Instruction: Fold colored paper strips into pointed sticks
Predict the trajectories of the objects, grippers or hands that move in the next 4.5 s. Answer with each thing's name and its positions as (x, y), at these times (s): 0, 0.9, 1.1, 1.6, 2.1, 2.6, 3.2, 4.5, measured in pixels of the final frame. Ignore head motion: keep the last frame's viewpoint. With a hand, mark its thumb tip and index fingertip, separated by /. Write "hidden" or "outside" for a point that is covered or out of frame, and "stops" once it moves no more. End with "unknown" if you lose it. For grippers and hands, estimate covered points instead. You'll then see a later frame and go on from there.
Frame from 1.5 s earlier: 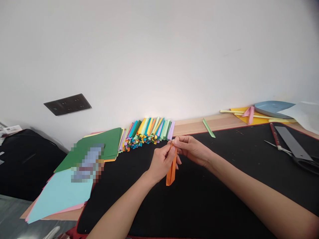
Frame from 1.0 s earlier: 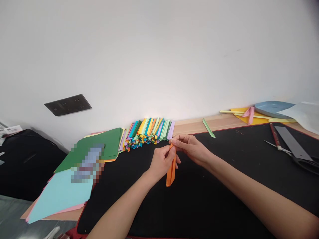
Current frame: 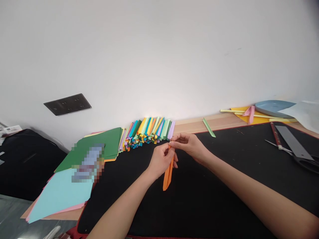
left hand: (176, 146)/(176, 155) (176, 145)/(175, 154) (175, 146)/(175, 154) (175, 144)/(177, 149) (178, 146)/(178, 157) (182, 149)/(181, 157) (176, 146)/(176, 155) (176, 145)/(178, 157)
right hand: (171, 143)/(173, 143) (172, 141)/(173, 145) (172, 141)/(174, 147) (175, 138)/(174, 146) (174, 142)/(176, 148) (173, 140)/(176, 146) (169, 144)/(172, 142) (174, 141)/(177, 151)

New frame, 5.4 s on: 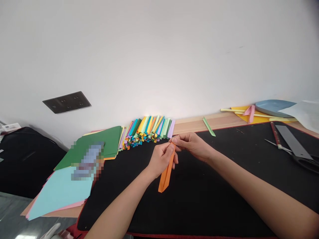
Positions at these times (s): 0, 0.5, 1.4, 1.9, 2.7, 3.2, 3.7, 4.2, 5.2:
orange folded paper strip: hidden hidden hidden hidden (164, 162) (171, 154) (179, 145) (176, 136) (211, 124)
left hand: (176, 144)/(178, 153) (175, 142)/(177, 153) (169, 137)/(180, 148) (176, 141)/(180, 151) (179, 145)/(181, 153) (180, 145)/(182, 155) (181, 149)/(184, 159) (178, 144)/(180, 153) (178, 145)/(180, 152)
right hand: (173, 140)/(180, 150) (172, 141)/(172, 145) (175, 137)/(175, 141) (172, 140)/(173, 143) (175, 134)/(177, 140) (175, 134)/(176, 139) (184, 126)/(185, 131) (177, 134)/(174, 134) (208, 125)/(213, 126)

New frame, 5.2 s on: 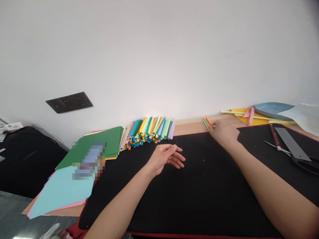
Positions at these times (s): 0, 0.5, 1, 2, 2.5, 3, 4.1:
orange folded paper strip: (211, 125) (205, 129) stops
purple folded paper strip: (172, 130) (172, 130) (178, 124) (160, 144) (172, 137) stops
left hand: (179, 145)/(181, 152) (182, 147)/(183, 153) (175, 142)/(179, 149) (173, 140)/(175, 141) (164, 134)/(165, 137) (171, 138)/(175, 138) (175, 141)/(177, 136)
right hand: (209, 126)/(213, 127) (178, 145)/(172, 142) (182, 134)/(177, 127) (171, 146)/(175, 150) (182, 137)/(183, 140) (176, 140)/(173, 140) (174, 141)/(175, 143)

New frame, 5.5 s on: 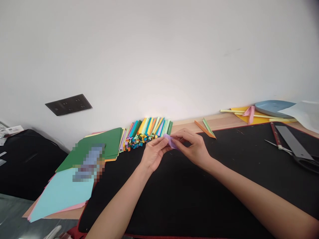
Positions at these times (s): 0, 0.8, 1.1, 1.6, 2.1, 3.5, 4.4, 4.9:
purple folded paper strip: (171, 143) (176, 149) (180, 152) (185, 154) (185, 154) (187, 156) (191, 159) (190, 156)
left hand: (169, 140)/(170, 138) (170, 141)/(169, 141) (171, 142)/(170, 142) (171, 143)/(169, 143) (172, 142)/(170, 144) (170, 141)/(171, 144) (171, 140)/(168, 152) (172, 143)/(170, 152)
right hand: (174, 140)/(170, 138) (172, 142)/(170, 142) (171, 143)/(171, 143) (171, 143)/(172, 144) (172, 142)/(173, 145) (172, 141)/(175, 145) (172, 140)/(177, 146) (173, 138)/(179, 144)

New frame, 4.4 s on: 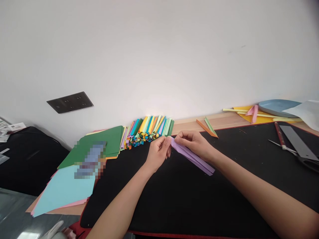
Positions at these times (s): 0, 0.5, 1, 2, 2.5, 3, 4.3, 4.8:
purple folded paper strip: (192, 157) (191, 154) (192, 154) (192, 159) (188, 162) (168, 160) (170, 162) (170, 166)
left hand: (172, 138)/(169, 150) (174, 141)/(171, 150) (173, 140)/(172, 149) (173, 142)/(172, 150) (173, 140)/(175, 148) (170, 136)/(183, 156) (176, 140)/(182, 153) (179, 142)/(182, 164)
right hand: (174, 139)/(179, 145) (175, 136)/(181, 142) (175, 135)/(182, 141) (176, 143)/(171, 137) (177, 138)/(177, 137) (175, 140)/(175, 138) (177, 139)/(174, 138) (176, 138)/(172, 138)

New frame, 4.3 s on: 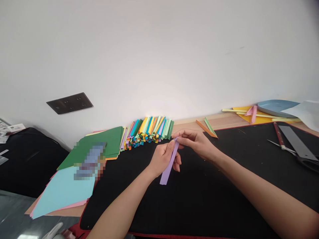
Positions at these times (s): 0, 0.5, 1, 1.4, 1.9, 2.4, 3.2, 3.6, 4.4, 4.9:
purple folded paper strip: (170, 163) (170, 167) (169, 166) (166, 167) (165, 170) (167, 162) (173, 167) (168, 164) (169, 166) (168, 170)
left hand: (176, 141)/(182, 154) (179, 143)/(183, 164) (177, 141)/(182, 158) (177, 142)/(182, 150) (178, 143)/(182, 153) (171, 138)/(176, 145) (177, 143)/(179, 152) (175, 141)/(179, 149) (180, 147)/(182, 157) (180, 149)/(183, 158)
right hand: (177, 140)/(174, 139) (176, 139)/(172, 138) (180, 131)/(174, 135) (177, 137)/(173, 150) (174, 142)/(175, 153) (175, 136)/(173, 139) (175, 137)/(177, 146) (178, 137)/(179, 147) (179, 144)/(180, 146) (179, 146)/(182, 147)

